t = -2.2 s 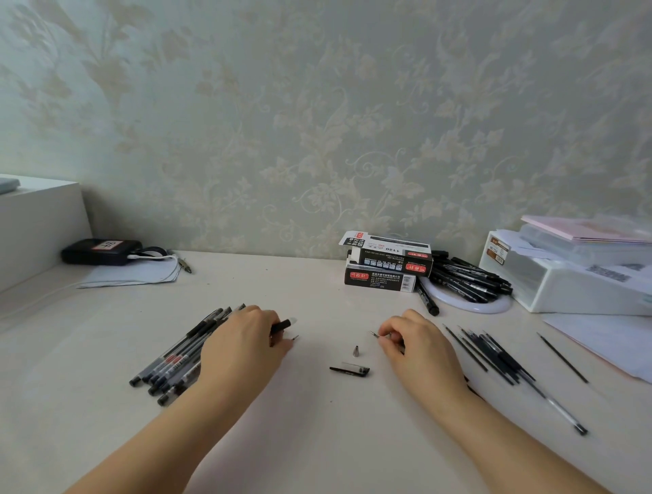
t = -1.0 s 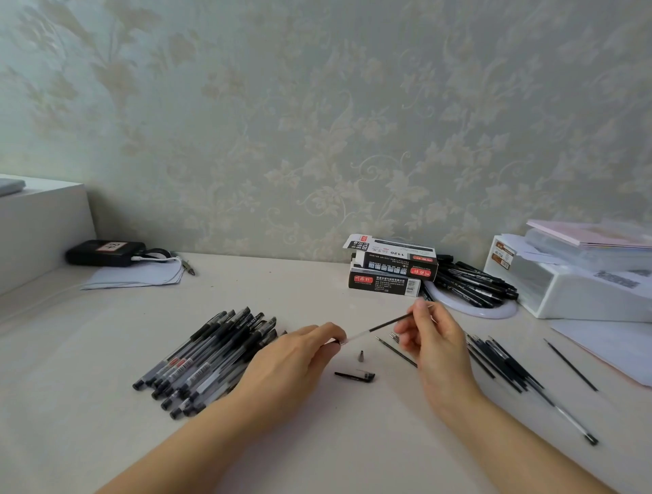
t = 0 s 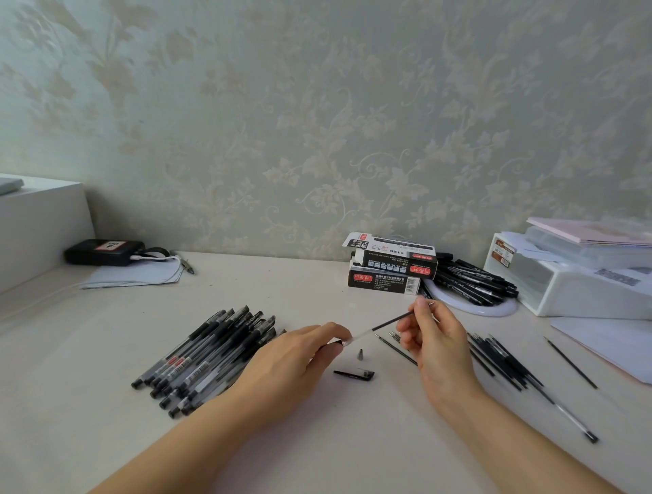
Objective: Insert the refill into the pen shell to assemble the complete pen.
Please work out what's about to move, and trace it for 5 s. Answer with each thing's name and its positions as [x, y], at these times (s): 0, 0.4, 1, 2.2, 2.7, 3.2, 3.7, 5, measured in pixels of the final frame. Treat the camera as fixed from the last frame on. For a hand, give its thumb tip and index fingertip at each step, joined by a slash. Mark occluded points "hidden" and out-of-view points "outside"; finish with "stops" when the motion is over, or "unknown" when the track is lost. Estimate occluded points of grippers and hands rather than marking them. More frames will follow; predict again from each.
clear pen barrel with black grip: [331, 344] [330, 343] [322, 341] [334, 346] [330, 345] [330, 345] [329, 344] [312, 343]
black ink refill: [387, 323] [384, 320] [345, 331] hidden hidden hidden hidden hidden
silver cone pen tip: [360, 354] [360, 354] [360, 356] [357, 340] [358, 339] [360, 340] [360, 340] [340, 342]
clear pen cap with black clip: [354, 374] [354, 374] [354, 374] [354, 374] [354, 374] [354, 374] [354, 374] [357, 345]
left hand: [340, 342]/[348, 338] [337, 341]/[346, 334] [336, 336]/[346, 328] [340, 341]/[350, 343] [345, 340]/[353, 334] [346, 344]/[353, 338] [347, 343]/[351, 343] [327, 336]/[336, 335]
right hand: [418, 297]/[407, 311] [411, 294]/[402, 310] [355, 348]/[359, 347] [356, 329]/[358, 345] [356, 328]/[358, 348] [362, 323]/[360, 353] [358, 331]/[363, 352] [355, 351]/[362, 345]

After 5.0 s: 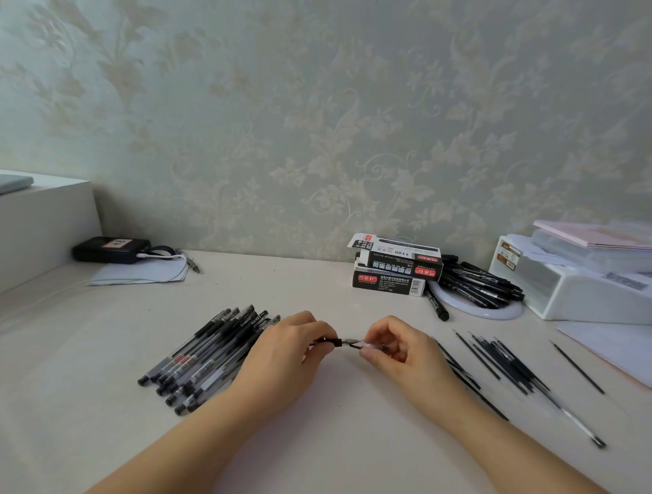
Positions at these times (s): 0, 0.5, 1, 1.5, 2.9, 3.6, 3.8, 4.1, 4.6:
clear pen barrel with black grip: [319, 342] [331, 354] [336, 353] [308, 350] [246, 384] stops
clear pen cap with black clip: [363, 345] [367, 354] [368, 354] [321, 339] hidden [301, 330] stops
clear pen barrel with black grip: [561, 407] [561, 407] [561, 407] [561, 407] [527, 369] [384, 376] [362, 346] [339, 355] [332, 344]
clear pen cap with black clip: [503, 349] [503, 349] [503, 349] [503, 349] [499, 348] [387, 315] [381, 319] [356, 350] [351, 338]
left hand: [332, 336]/[341, 335] [346, 349]/[355, 348] [347, 350]/[355, 351] [310, 340]/[321, 324] [328, 348]/[340, 347] [373, 345]/[362, 363] [363, 356]/[366, 351] [352, 353]/[346, 359] [360, 345]/[321, 355]
right hand: [360, 352]/[367, 346] [354, 359]/[357, 353] [352, 362]/[355, 354] [399, 331]/[398, 331] [500, 348]/[513, 359] [379, 310]/[374, 314] [374, 318]/[374, 322] [348, 351]/[347, 352] [359, 332]/[359, 338]

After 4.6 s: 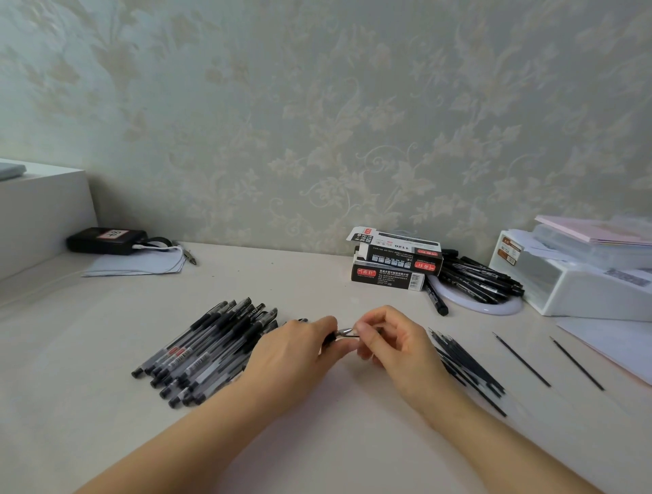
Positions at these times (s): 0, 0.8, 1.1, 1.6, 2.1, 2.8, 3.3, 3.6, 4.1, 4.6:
clear pen barrel with black grip: [329, 337] [339, 339] [340, 337] [341, 336] [342, 338] [338, 333] [347, 329] [340, 332] [332, 339] [241, 304]
clear pen cap with black clip: [348, 332] hidden hidden [361, 344] stops
silver cone pen tip: hidden [359, 339] [361, 335] [359, 337] [360, 337] [352, 359] stops
black ink refill: hidden hidden hidden hidden hidden [356, 324] [364, 319] [415, 305] [405, 345] hidden
left hand: [358, 338]/[318, 348] [348, 336]/[351, 332] [345, 330]/[351, 331] [346, 332]/[353, 333] [347, 336]/[354, 335] [335, 331]/[358, 317] [342, 329]/[371, 308] [342, 331]/[362, 308] [338, 336]/[351, 319] [261, 312]/[263, 303]
right hand: [357, 325]/[357, 332] [360, 327]/[360, 342] [356, 341]/[358, 329] [356, 329]/[359, 325] [360, 327]/[362, 338] [350, 358]/[351, 358] [369, 316]/[362, 321] [445, 287]/[435, 288] [385, 335]/[384, 337] [335, 344]/[327, 332]

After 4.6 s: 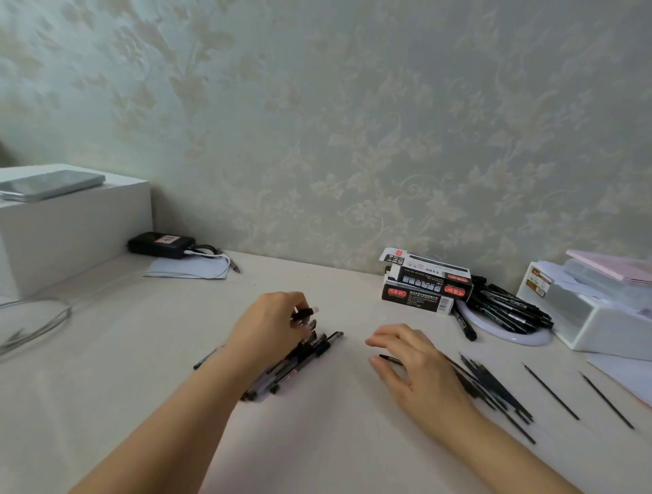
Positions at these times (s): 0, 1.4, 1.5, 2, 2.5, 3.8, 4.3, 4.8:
clear pen barrel with black grip: [300, 315] [295, 323] [300, 328] [344, 327] [369, 351] [360, 354] [353, 346] [365, 340]
black ink refill: hidden [314, 379] [311, 377] [380, 318] [412, 336] [417, 334] [414, 333] [422, 332]
left hand: [305, 323]/[307, 314] [305, 333]/[289, 337] [307, 334]/[291, 342] [360, 326]/[361, 349] [387, 350]/[377, 376] [376, 350]/[365, 363] [368, 342]/[357, 358] [377, 336]/[378, 342]
right hand: [373, 358]/[365, 346] [326, 360]/[316, 362] [330, 353]/[316, 358] [383, 325]/[390, 310] [395, 333]/[383, 348] [424, 319]/[410, 332] [416, 323]/[401, 330] [428, 316]/[411, 330]

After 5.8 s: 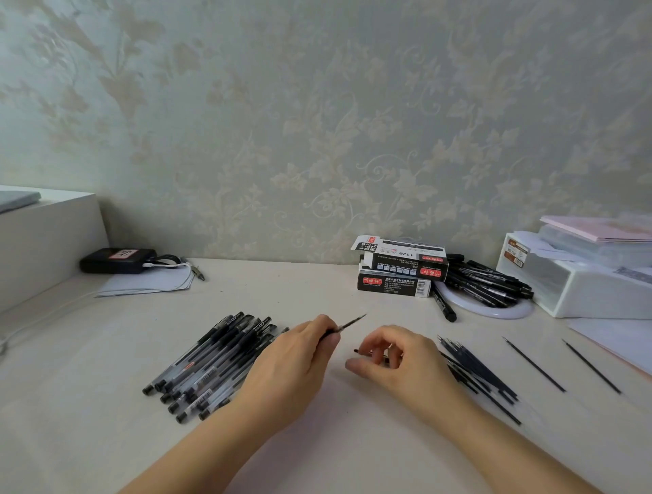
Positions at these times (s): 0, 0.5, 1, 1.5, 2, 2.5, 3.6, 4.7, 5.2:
clear pen barrel with black grip: [327, 334] [336, 348] [340, 351] [346, 346] [346, 344] [348, 344] [329, 334] [334, 342] [339, 344]
clear pen cap with black clip: [371, 355] [371, 355] [371, 355] [371, 355] [371, 355] [371, 355] [372, 354] [362, 335] [359, 342]
silver cone pen tip: [368, 357] [373, 342] [358, 348] [358, 345] [358, 343] [359, 343] [348, 327] [356, 340] hidden
black ink refill: [348, 324] [355, 343] hidden hidden hidden hidden hidden hidden hidden
left hand: [338, 333]/[336, 343] [348, 346]/[343, 356] [343, 348]/[351, 352] [347, 342]/[357, 337] [349, 339]/[359, 334] [349, 339]/[360, 334] [334, 331]/[341, 329] [345, 342]/[347, 334] [346, 341]/[346, 345]
right hand: [344, 366]/[360, 355] [370, 331]/[372, 331] [354, 357]/[350, 345] [358, 332]/[359, 349] [356, 339]/[357, 349] [360, 332]/[365, 357] [360, 354]/[364, 352] [363, 342]/[354, 326] [360, 332]/[361, 343]

